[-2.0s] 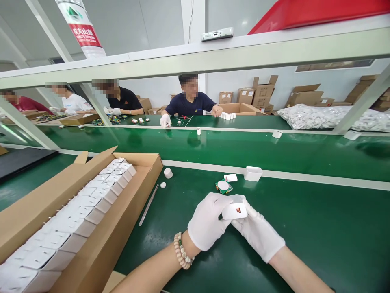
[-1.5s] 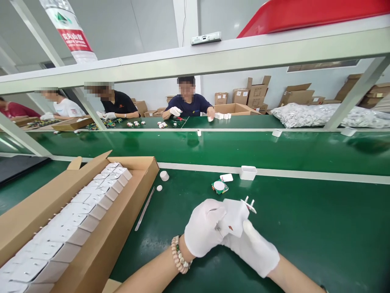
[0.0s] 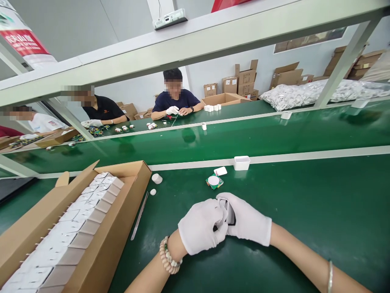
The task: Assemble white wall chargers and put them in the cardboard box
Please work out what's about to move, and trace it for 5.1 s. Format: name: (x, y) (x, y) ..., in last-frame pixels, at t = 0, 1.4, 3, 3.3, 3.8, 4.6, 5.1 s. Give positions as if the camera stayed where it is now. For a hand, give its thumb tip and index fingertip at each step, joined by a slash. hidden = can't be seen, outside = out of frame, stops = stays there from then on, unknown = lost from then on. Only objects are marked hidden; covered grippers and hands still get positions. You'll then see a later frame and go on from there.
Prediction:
left hand: (224, 223)/(217, 227) (225, 221)/(229, 205) (237, 222)/(234, 226) (237, 218)/(232, 228) (237, 215)/(236, 217) (233, 215)/(236, 215) (229, 215)/(230, 188)
right hand: (226, 226)/(220, 209) (226, 210)/(216, 195) (215, 214)/(215, 205) (215, 229)/(219, 210) unknown

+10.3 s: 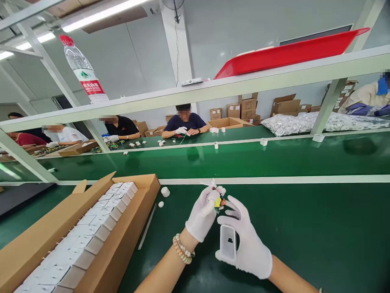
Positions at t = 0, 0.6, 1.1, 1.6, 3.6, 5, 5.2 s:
white charger housing: (228, 243) (238, 231) (246, 218) (241, 221) (237, 228) (234, 231) (234, 226)
green circuit board with white plug cap: (216, 199) (221, 198) (220, 214) (209, 211) hidden (232, 237) (232, 228)
left hand: (214, 200)/(217, 188) (224, 210)/(219, 204) (229, 235)/(223, 193) (220, 228)/(215, 194) unknown
right hand: (221, 251)/(219, 223) (226, 239)/(226, 206) (256, 218)/(233, 209) (228, 237)/(228, 204) (225, 238)/(225, 209) (223, 241)/(223, 208) (225, 237)/(224, 212)

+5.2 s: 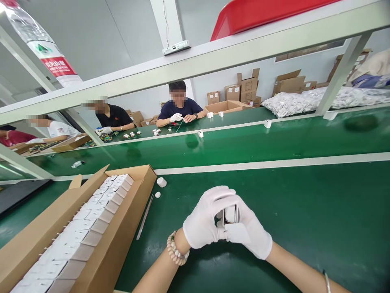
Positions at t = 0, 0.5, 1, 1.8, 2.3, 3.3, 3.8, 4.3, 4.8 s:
white charger housing: (231, 215) (230, 203) (230, 210) (231, 213) (229, 212) (230, 212) (233, 214) (232, 214) (222, 210)
green circuit board with white plug cap: (229, 217) (229, 210) (224, 218) (228, 227) (227, 226) (226, 222) (229, 223) (229, 226) (220, 211)
left hand: (241, 240)/(242, 200) (229, 220)/(231, 190) (229, 214)/(235, 204) (243, 238)/(238, 202) (234, 218)/(231, 200) (231, 218)/(233, 200) (236, 229)/(240, 213) (234, 227)/(240, 214) (237, 225)/(231, 198)
right hand: (221, 227)/(220, 201) (228, 213)/(225, 186) (220, 217)/(219, 188) (222, 224)/(218, 203) (222, 214)/(218, 203) (220, 221)/(220, 214) (221, 218)/(223, 220) (221, 217)/(225, 224) (221, 232)/(207, 204)

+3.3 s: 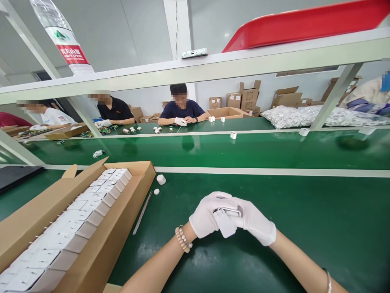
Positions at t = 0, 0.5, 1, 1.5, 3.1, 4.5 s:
green circuit board with white plug cap: (226, 221) (228, 222) (229, 224) (222, 209) hidden hidden
left hand: (230, 217)/(233, 201) (235, 228)/(239, 213) (233, 226)/(240, 214) (237, 224)/(232, 198) (230, 213)/(234, 215) (233, 214)/(233, 218)
right hand: (221, 219)/(220, 213) (222, 216)/(222, 219) (222, 215)/(224, 223) (223, 228)/(209, 202) (218, 223)/(229, 214) (216, 224)/(223, 210)

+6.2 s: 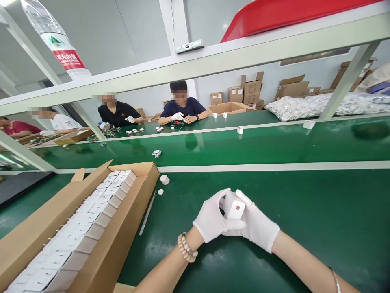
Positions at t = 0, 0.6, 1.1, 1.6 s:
white charger housing: (234, 207) (228, 201) stops
left hand: (241, 226)/(231, 191) (232, 214)/(227, 186) (221, 199)/(232, 193) (221, 201)/(230, 193)
right hand: (237, 191)/(218, 197) (235, 191)/(222, 199) (249, 179)/(243, 184) (248, 180)/(241, 185)

